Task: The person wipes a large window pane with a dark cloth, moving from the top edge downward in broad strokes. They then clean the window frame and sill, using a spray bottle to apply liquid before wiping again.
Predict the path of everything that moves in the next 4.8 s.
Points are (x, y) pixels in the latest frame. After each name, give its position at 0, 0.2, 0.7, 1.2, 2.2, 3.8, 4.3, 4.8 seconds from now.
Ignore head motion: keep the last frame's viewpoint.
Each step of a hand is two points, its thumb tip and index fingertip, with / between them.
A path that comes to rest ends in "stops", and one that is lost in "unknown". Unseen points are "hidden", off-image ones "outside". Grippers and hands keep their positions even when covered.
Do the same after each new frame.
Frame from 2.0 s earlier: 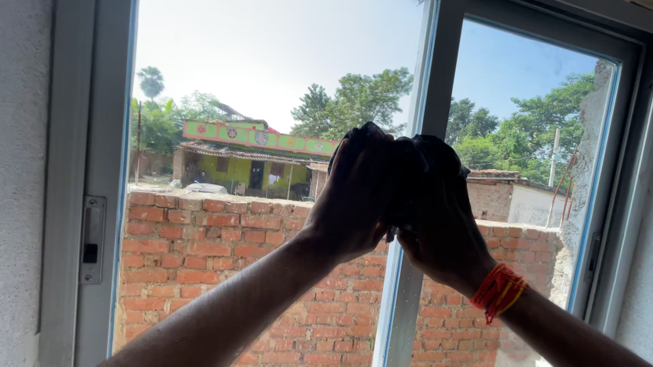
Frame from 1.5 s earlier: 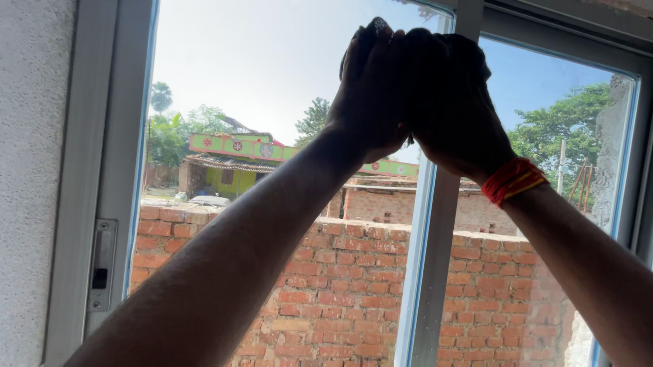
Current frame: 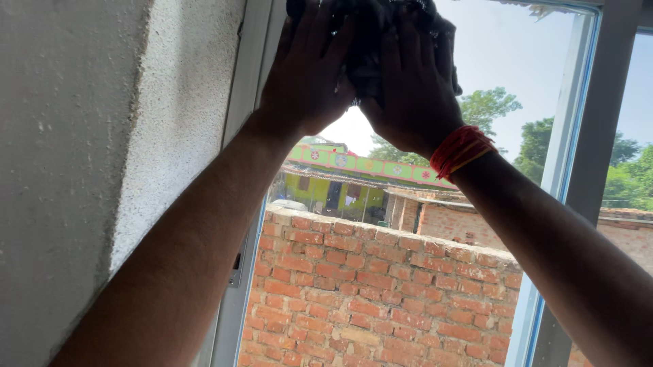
dark cloth: (367, 41) (348, 71) (330, 160) (339, 193) (486, 97) (558, 166) (555, 168) (540, 238)
left hand: (345, 75)/(350, 14) (343, 108)/(333, 46) (326, 192)/(309, 135) (330, 225)/(324, 170) (464, 141)/(466, 70) unknown
right hand: (358, 91)/(390, 23) (342, 113)/(362, 45) (322, 202)/(325, 131) (343, 243)/(333, 165) (463, 141)/(468, 80) (531, 201)/(569, 143) (521, 210)/(566, 148) (515, 295)/(555, 226)

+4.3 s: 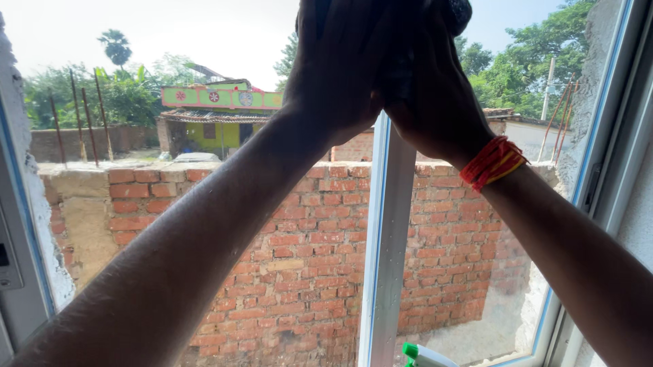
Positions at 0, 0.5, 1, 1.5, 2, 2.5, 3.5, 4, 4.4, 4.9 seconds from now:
dark cloth: (402, 43) (392, 122) (317, 96) (198, 57) (139, 113) (157, 205) (341, 164) (375, 142) (390, 83) (371, 155)
left hand: (394, 82)/outside (382, 170)/(389, 95) (315, 148)/(306, 65) (211, 102)/(160, 14) (169, 160)/(84, 87) (168, 249)/(112, 198) (336, 216)/(326, 152) (371, 188)/(370, 119) unknown
right hand: (378, 98)/(408, 16) (379, 185)/(401, 106) (311, 157)/(321, 70) (217, 112)/(199, 18) (177, 177)/(141, 96) (190, 273)/(143, 200) (349, 228)/(341, 158) (369, 213)/(378, 133) (375, 130)/(398, 52) (353, 234)/(364, 157)

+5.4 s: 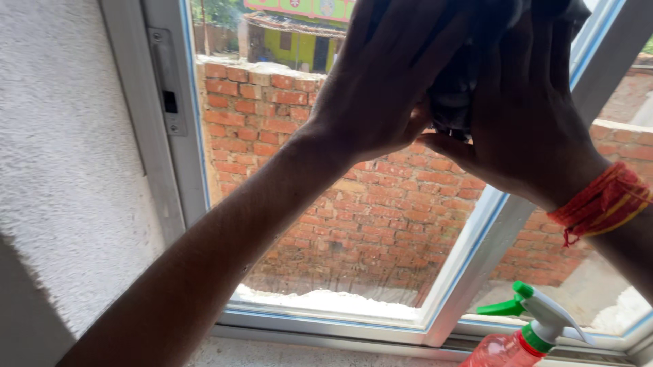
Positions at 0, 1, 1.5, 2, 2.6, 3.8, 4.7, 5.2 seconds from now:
dark cloth: (464, 46) (265, 71) (298, 120) (407, 81) (512, 66) (521, 139) (532, 147) outside
pink spray bottle with green and white trigger: (520, 347) (520, 347) (520, 347) (520, 347) (520, 347) outside (632, 365) (632, 365)
left hand: (438, 103)/(464, 8) (287, 141)/(230, 55) (323, 174)/(274, 103) (401, 148)/(379, 64) (467, 153)/(495, 41) (503, 197)/(546, 131) (500, 181)/(581, 144) (531, 50)/outside
right hand: (422, 145)/(461, 25) (270, 194)/(255, 59) (319, 204)/(313, 131) (402, 173)/(415, 74) (487, 151)/(531, 50) (591, 323)/(609, 291) (462, 220)/(543, 170) (501, 83)/(592, 30)

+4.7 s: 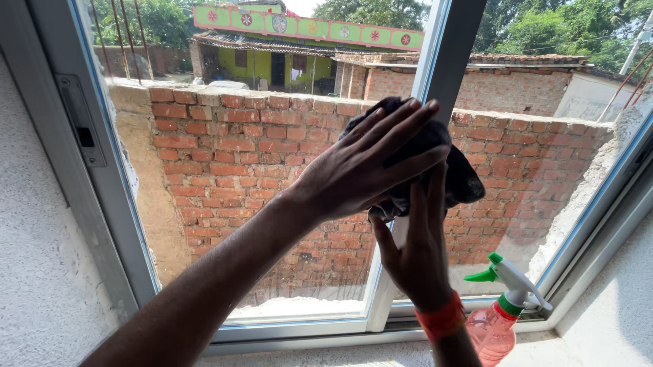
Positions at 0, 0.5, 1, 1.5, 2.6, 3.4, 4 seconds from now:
dark cloth: (416, 155) (442, 39) (388, 153) (391, 77) (186, 118) outside (165, 127)
left hand: (404, 183)/(442, 151) (410, 80)/(440, 23) (370, 190)/(390, 142) (357, 111)/(369, 53) (192, 171)/(136, 106) (156, 42)/outside (170, 158)/(117, 118)
right hand: (376, 218)/(423, 172) (393, 106)/(443, 66) (354, 207)/(394, 169) (353, 145)/(396, 93) (204, 187)/(200, 128) (156, 60)/outside (164, 185)/(154, 121)

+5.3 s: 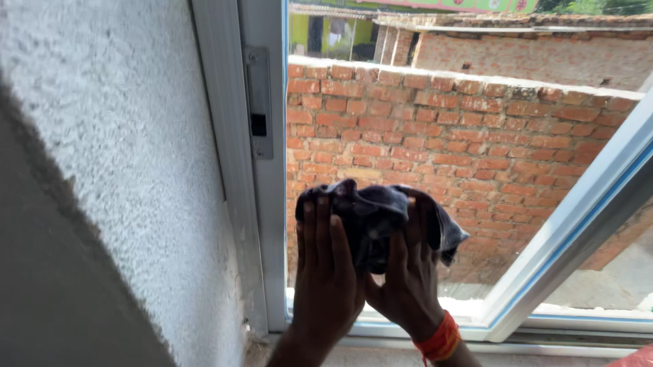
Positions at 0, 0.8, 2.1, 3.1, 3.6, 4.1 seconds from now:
dark cloth: (372, 219) (528, 82) outside (451, 99) (619, 142) (598, 131)
left hand: (360, 255)/(335, 213) (525, 156)/(544, 93) (629, 59)/outside (432, 150)/(427, 84) (578, 183)/(640, 131) (564, 173)/(612, 122)
right hand: (355, 268)/(396, 224) (481, 163)/(547, 99) (536, 100)/outside (410, 178)/(444, 118) (505, 199)/(617, 154) (474, 192)/(561, 139)

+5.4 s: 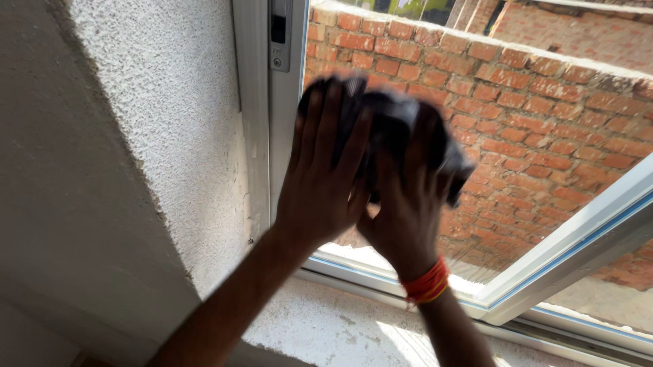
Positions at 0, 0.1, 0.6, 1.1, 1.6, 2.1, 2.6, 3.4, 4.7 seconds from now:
dark cloth: (386, 131) (397, 79) (371, 165) (346, 242) (386, 135) (360, 200) (477, 57) outside outside
left hand: (371, 163)/(363, 110) (375, 126)/(369, 67) (361, 202)/(348, 158) (340, 269)/(330, 234) (372, 182)/(358, 130) (357, 229)/(339, 191) (457, 117)/(440, 46) (606, 152)/outside outside
right hand: (357, 181)/(381, 136) (363, 150)/(394, 95) (347, 208)/(370, 174) (338, 274)/(345, 246) (356, 195)/(380, 147) (350, 241)/(356, 206) (437, 131)/(473, 72) (556, 165)/outside outside

